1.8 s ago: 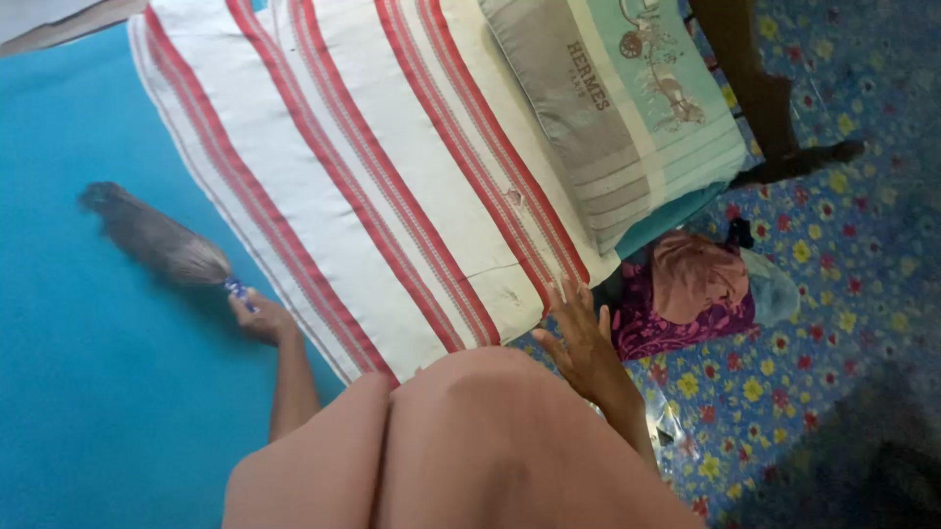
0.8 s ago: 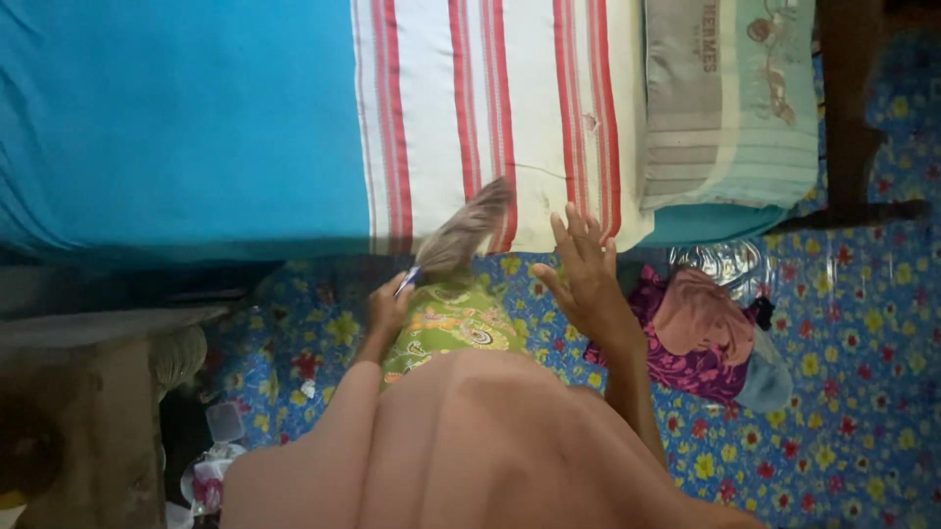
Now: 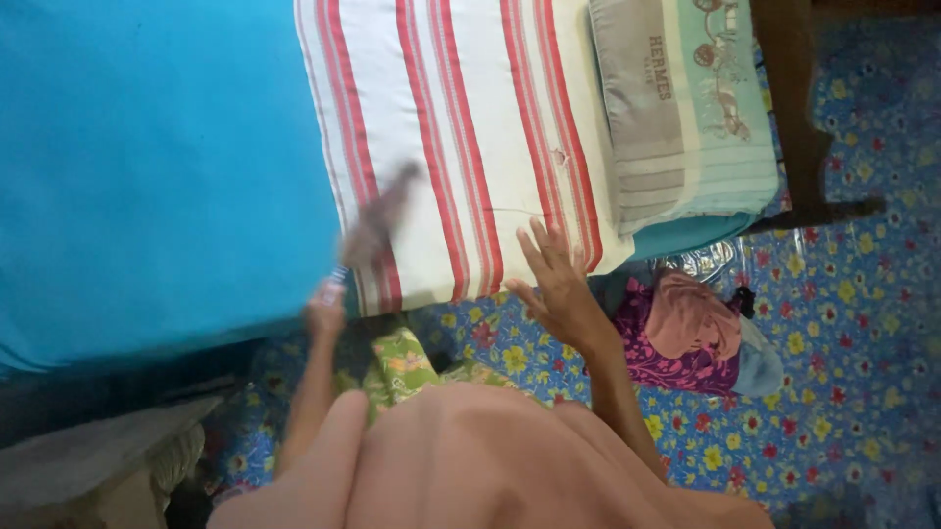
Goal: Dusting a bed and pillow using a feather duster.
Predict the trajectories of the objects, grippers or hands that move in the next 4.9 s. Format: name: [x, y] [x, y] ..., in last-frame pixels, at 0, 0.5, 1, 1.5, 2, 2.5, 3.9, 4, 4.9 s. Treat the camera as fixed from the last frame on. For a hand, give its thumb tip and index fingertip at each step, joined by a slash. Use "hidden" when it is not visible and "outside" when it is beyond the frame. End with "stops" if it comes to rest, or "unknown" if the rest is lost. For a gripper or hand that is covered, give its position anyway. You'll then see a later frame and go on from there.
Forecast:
brown feather duster with blue handle: [372, 229] [447, 191] [464, 96] [455, 28] [366, 62] [422, 223] [425, 172] [332, 99] [496, 79]
left hand: [340, 283]/[333, 282] [389, 228]/[385, 217] [403, 140]/[404, 139] [433, 89]/[429, 91] [366, 121]/[360, 114] [357, 259]/[358, 258] [364, 213]/[363, 213] [339, 163]/[328, 155] [456, 126]/[456, 124]
right hand: [509, 287]/[520, 233] [517, 247]/[535, 194] [520, 210]/[547, 171] [539, 215]/[573, 193] [544, 229]/[579, 198] [538, 263]/[569, 223] [546, 276]/[574, 236] [552, 264]/[583, 225] [547, 219]/[576, 194]

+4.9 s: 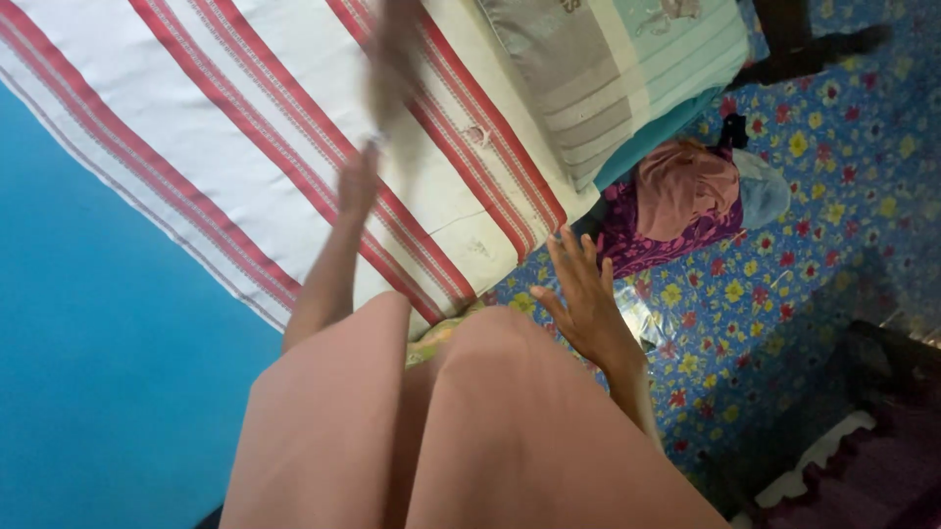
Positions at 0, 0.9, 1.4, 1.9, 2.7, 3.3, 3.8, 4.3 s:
brown feather duster with blue handle: [391, 71] [409, 157] [228, 231] [180, 427] [215, 491] [181, 471] [495, 358] [521, 318]
left hand: [374, 151]/[373, 146] [355, 233]/[347, 214] [293, 303]/[289, 295] [260, 427]/[251, 429] [299, 465]/[289, 469] [268, 462]/[262, 460] [444, 402]/[439, 390] [468, 351]/[461, 334]
right hand: [535, 290]/[553, 238] [522, 319]/[537, 259] [551, 358]/[563, 297] [568, 394]/[576, 338] [575, 427]/[572, 374] [551, 449]/[549, 395] [568, 434]/[575, 376] [616, 400]/[635, 345]

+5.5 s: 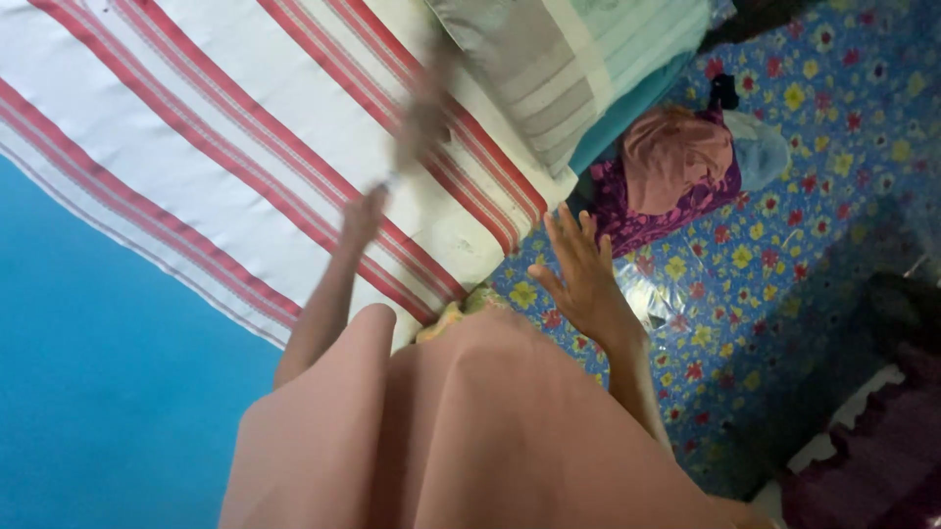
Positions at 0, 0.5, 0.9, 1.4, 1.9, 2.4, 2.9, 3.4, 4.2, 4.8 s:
brown feather duster with blue handle: [421, 118] [186, 90] [234, 137] [394, 183] [281, 272] [202, 451] [274, 287] [358, 199] [66, 167] [245, 76]
left hand: [383, 193]/[382, 182] [254, 134]/[235, 129] [251, 233]/[234, 219] [367, 273]/[353, 259] [340, 328]/[348, 334] [289, 431]/[276, 432] [311, 353]/[296, 353] [332, 282]/[320, 266] [145, 214]/[122, 217] [261, 169]/[261, 166]
right hand: [532, 269]/[550, 214] [518, 268]/[533, 213] [513, 279]/[527, 224] [524, 318]/[534, 257] [560, 372]/[566, 312] [552, 389]/[554, 330] [526, 369]/[520, 308] [499, 330]/[498, 269] [485, 301]/[492, 242] [507, 316]/[527, 261]

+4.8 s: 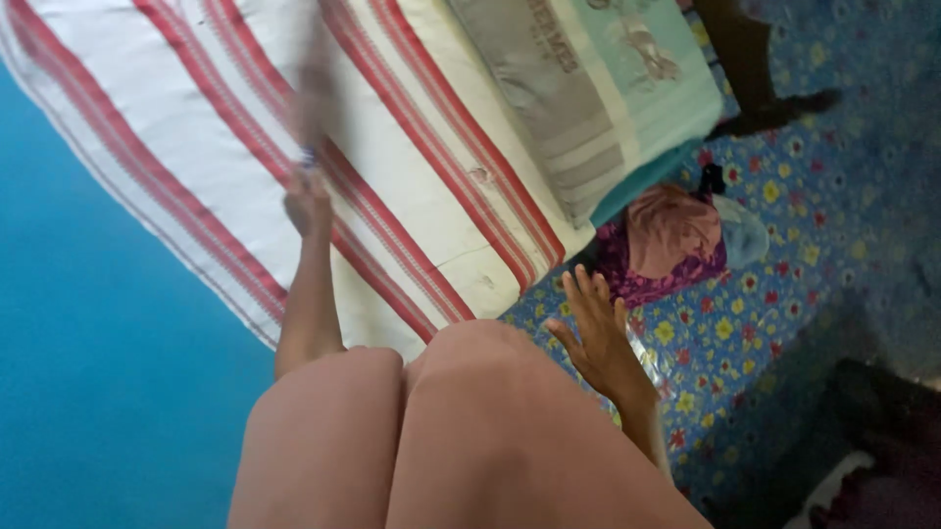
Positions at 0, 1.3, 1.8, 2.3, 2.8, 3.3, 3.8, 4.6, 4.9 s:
brown feather duster with blue handle: [315, 85] [423, 276] [519, 367] [503, 291] [420, 152] [264, 176] [393, 260] [406, 370] outside
left hand: [311, 170]/[310, 168] [397, 360]/[388, 351] [461, 408]/[455, 391] [453, 348]/[455, 332] [412, 239]/[410, 224] [280, 249]/[268, 251] [379, 344]/[365, 332] [408, 443]/[400, 432] [298, 509]/[287, 518]
right hand: [548, 323]/[569, 275] [612, 404]/[625, 349] [590, 412]/[598, 353] [572, 386]/[583, 326] [562, 363]/[578, 307] [559, 367]/[572, 309] [549, 387]/[549, 326] [564, 417]/[555, 364] [561, 415]/[549, 360]

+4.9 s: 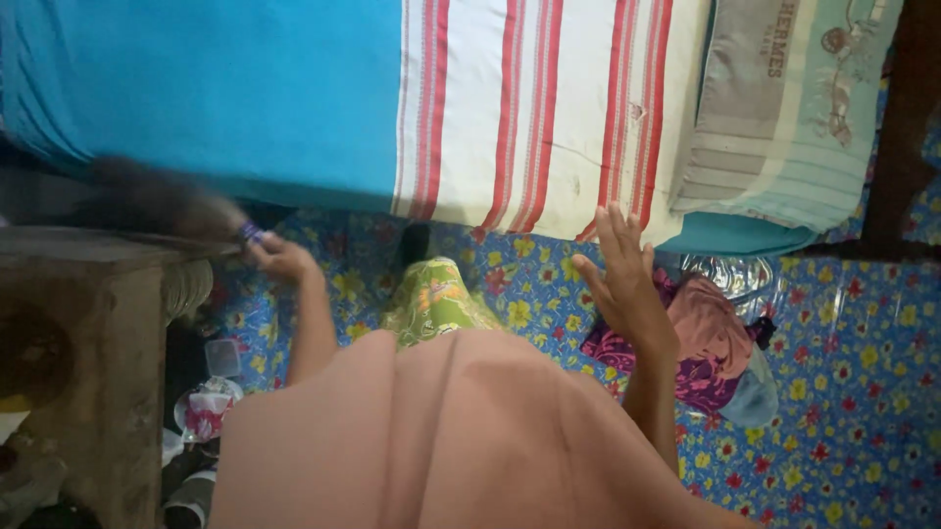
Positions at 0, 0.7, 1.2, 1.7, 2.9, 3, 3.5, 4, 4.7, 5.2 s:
brown feather duster with blue handle: [179, 203] [297, 27] outside outside outside outside [454, 106] [491, 170] [397, 179] [259, 115]
left hand: [268, 231]/[252, 234] [342, 111]/[324, 106] [363, 14]/[341, 1] [405, 49]/[391, 39] [366, 37]/[350, 29] [331, 30]/[311, 22] [443, 162]/[442, 150] [434, 221]/[428, 208] [375, 258]/[364, 246] [299, 204]/[283, 197]
right hand: [575, 261]/[601, 211] [589, 224]/[626, 177] [624, 193]/[663, 152] [620, 191]/[658, 164] [620, 157]/[663, 135] [614, 167]/[657, 143] [587, 213]/[631, 176] [585, 270]/[623, 227] [554, 293]/[582, 242] [558, 311]/[592, 267]

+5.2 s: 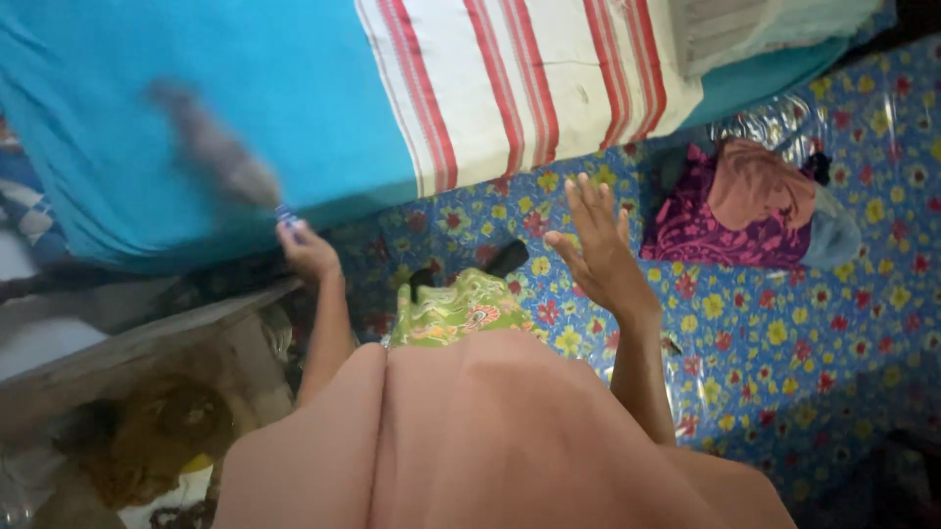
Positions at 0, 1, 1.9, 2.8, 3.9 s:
brown feather duster with blue handle: [226, 153] [556, 218] outside outside [223, 112]
left hand: [294, 221]/[279, 219] [485, 226]/[490, 210] [448, 30]/[443, 17] [522, 33]/[526, 25] [296, 159]/[292, 162]
right hand: [549, 239]/[571, 184] [652, 225]/[695, 175] [689, 159]/[734, 116] [639, 69]/[679, 32] [629, 169]/[656, 110]

